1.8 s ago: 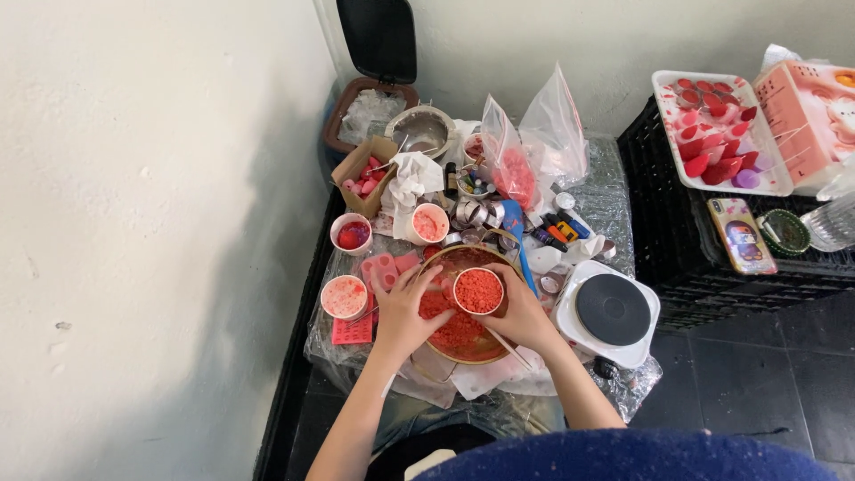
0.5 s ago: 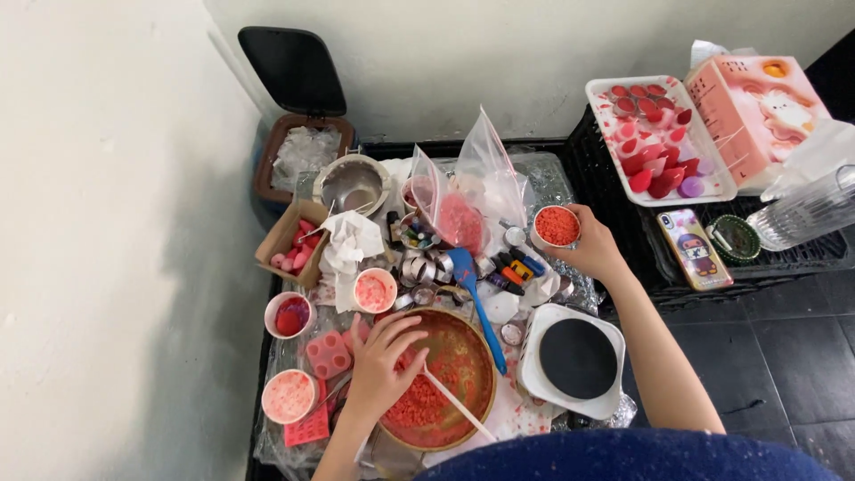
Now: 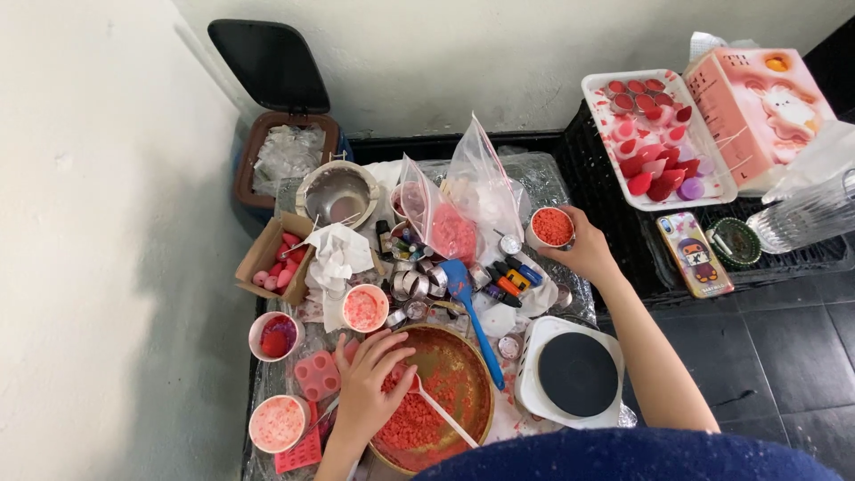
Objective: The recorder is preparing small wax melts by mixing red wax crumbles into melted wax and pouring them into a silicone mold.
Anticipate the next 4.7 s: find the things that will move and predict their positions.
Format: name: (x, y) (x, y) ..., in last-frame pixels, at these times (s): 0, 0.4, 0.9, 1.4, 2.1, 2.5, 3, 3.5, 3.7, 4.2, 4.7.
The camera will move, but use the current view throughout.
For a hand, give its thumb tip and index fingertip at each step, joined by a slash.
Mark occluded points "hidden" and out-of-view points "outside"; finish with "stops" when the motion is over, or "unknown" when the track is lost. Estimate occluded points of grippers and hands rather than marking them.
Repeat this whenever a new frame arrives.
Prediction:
paper cup of red wax crumbles: (550, 228) (546, 282) stops
paper cup with pink and red wax: (279, 424) (279, 424) (279, 424) (298, 384) (308, 385) (323, 386) (380, 375) (409, 363) (385, 365) (374, 360) (412, 362)
long-handled pink spoon: (442, 413) (442, 413) (440, 395) (443, 390) (465, 346) (445, 392) (498, 364) (501, 365) (491, 378) (471, 390) (451, 387)
left hand: (414, 369)/(409, 354) (393, 368)/(393, 363) (398, 358)/(408, 349) (363, 347)/(319, 308) (375, 340)/(328, 294) (393, 337)/(344, 291) (428, 347)/(387, 283) (450, 347)/(414, 284) (436, 332)/(388, 280) (424, 326)/(371, 278) (455, 346)/(414, 283)
right hand: (540, 252)/(564, 207) (553, 285)/(580, 232) (453, 368)/(448, 364) (489, 381)/(472, 374) (524, 320)/(520, 313) (502, 362)/(492, 356) (563, 334)/(551, 326) (560, 346)/(548, 338) (539, 361)/(531, 351) (516, 367)/(503, 359) (522, 367)/(512, 360)

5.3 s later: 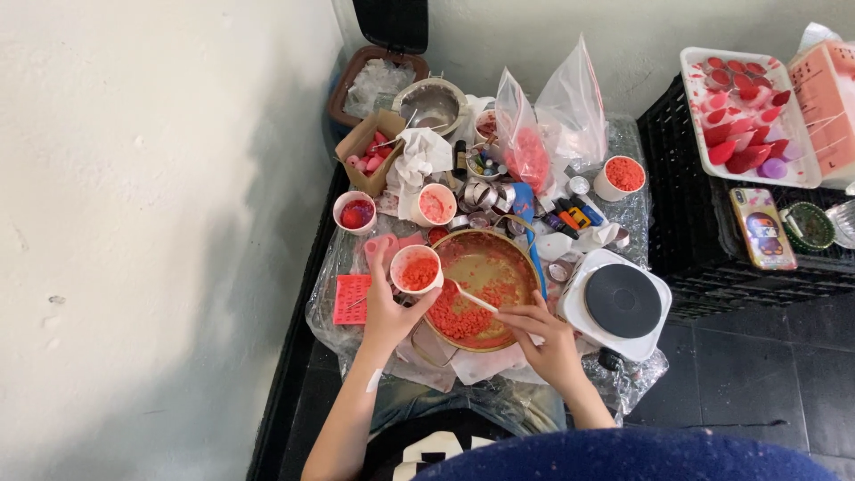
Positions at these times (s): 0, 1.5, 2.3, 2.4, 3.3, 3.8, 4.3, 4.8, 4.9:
paper cup with pink and red wax: (415, 271) (437, 276) (413, 266) (410, 267) (412, 267) (410, 265) (437, 276) (416, 274) (402, 268)
long-handled pink spoon: (489, 307) (541, 282) (503, 316) (513, 306) (503, 277) (497, 316) (519, 283) (509, 294) (497, 298)
left hand: (437, 290)/(383, 238) (453, 298)/(416, 239) (432, 287)/(387, 234) (428, 285)/(385, 234) (434, 286)/(381, 232) (430, 286)/(382, 231) (449, 299)/(409, 237) (437, 298)/(384, 237) (425, 289)/(373, 234)
right hand: (515, 324)/(500, 312) (575, 312)/(570, 304) (528, 324)/(520, 315) (543, 315)/(535, 305) (529, 291)/(521, 281) (524, 317)/(513, 310) (559, 294)/(554, 282) (532, 309)/(531, 296) (515, 320)/(539, 298)

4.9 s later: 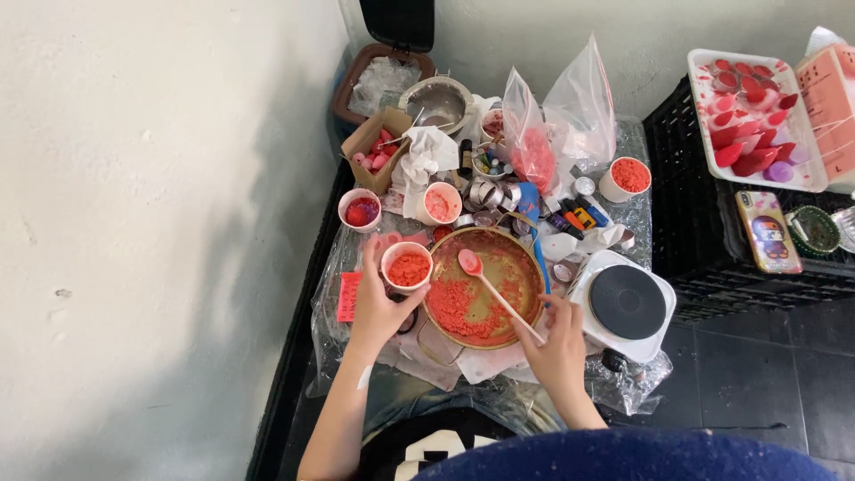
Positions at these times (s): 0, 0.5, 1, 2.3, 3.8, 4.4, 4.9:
paper cup with pink and red wax: (406, 267) (396, 267) (393, 268) (428, 297) (446, 310) stops
gold two-handled pan: (484, 287) (480, 283) (496, 270) (503, 254) (493, 228) (495, 238) (489, 238)
long-handled pink spoon: (501, 298) (495, 288) (508, 274) (517, 260) (543, 261) (505, 244) (510, 269)
left hand: (429, 289)/(377, 233) (419, 285)/(361, 232) (415, 287)/(356, 236) (444, 323)/(407, 259) (431, 225)/(438, 209) stops
right hand: (519, 320)/(543, 298) (508, 326)/(559, 291) (534, 315)/(565, 278) (538, 298)/(563, 265) (597, 289)/(586, 278) (563, 286)/(545, 264) (566, 299)/(554, 285)

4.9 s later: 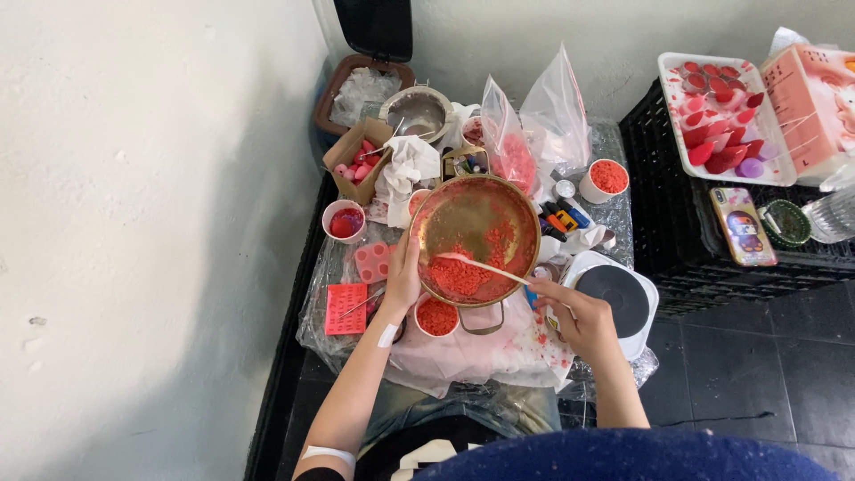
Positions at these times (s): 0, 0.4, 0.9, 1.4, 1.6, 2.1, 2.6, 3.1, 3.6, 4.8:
gold two-handled pan: (474, 240) (465, 232) (459, 228) (457, 227) stops
long-handled pink spoon: (496, 270) (528, 270) (521, 284) (500, 280) (507, 276) (488, 308) (509, 252) (489, 270) (527, 256) (498, 304)
left hand: (414, 237)/(422, 218) (404, 237)/(412, 216) (404, 239)/(409, 221) (402, 241)/(406, 226) (401, 240)/(405, 222) stops
right hand: (552, 297)/(539, 284) (580, 299)/(566, 284) (568, 297)/(549, 293) (553, 283)/(530, 283) (564, 280)/(541, 278) (542, 322)/(525, 318) (548, 288)/(537, 276) (530, 299)/(521, 291) (568, 291)/(559, 284) (557, 307)/(538, 308)

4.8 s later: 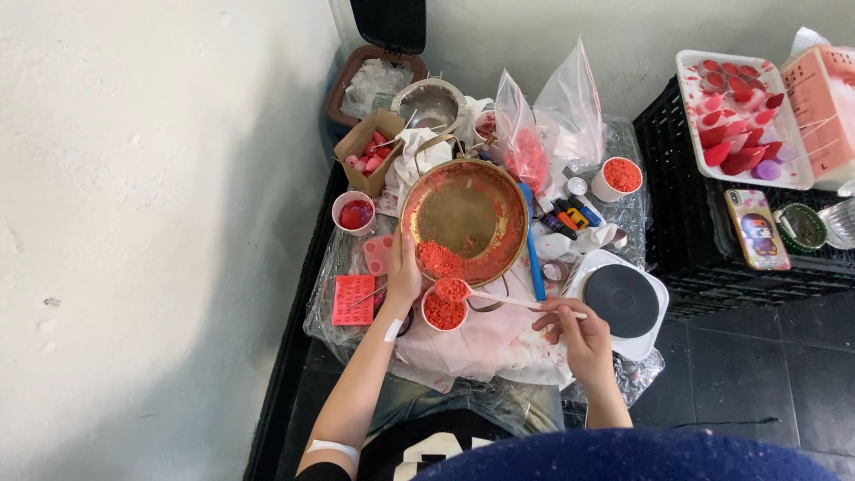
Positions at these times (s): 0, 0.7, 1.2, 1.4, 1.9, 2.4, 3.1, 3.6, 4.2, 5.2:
long-handled pink spoon: (508, 301) (489, 255) (518, 251) (493, 272) (537, 250) (493, 292) (506, 297) (514, 277) (493, 261) (531, 264)
right hand: (567, 306)/(549, 307) (536, 282)/(527, 267) (559, 294)/(550, 283) (535, 302)/(527, 288) (581, 290)/(572, 276) (531, 314)/(520, 304) (563, 307)/(544, 301) (566, 304)/(550, 294) (540, 301)/(527, 288) (566, 294)/(561, 287)

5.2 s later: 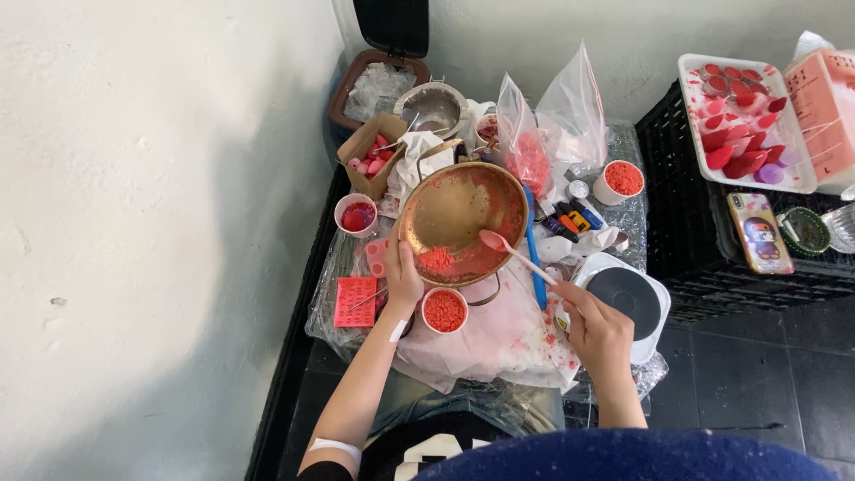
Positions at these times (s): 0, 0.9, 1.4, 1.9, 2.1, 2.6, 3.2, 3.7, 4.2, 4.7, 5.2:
long-handled pink spoon: (532, 266) (481, 280) (500, 310) (496, 266) (468, 272) (493, 270) (505, 283) (477, 285) (513, 295) (517, 279) (508, 279)
right hand: (567, 296)/(562, 288) (530, 294)/(514, 290) (562, 321)/(544, 318) (544, 294)/(536, 276) (515, 307)/(505, 292) (547, 295)/(534, 279) (541, 310)/(532, 299) (525, 301)/(508, 296) (573, 309)/(553, 304) (574, 318)/(561, 305) (544, 306)/(534, 295)

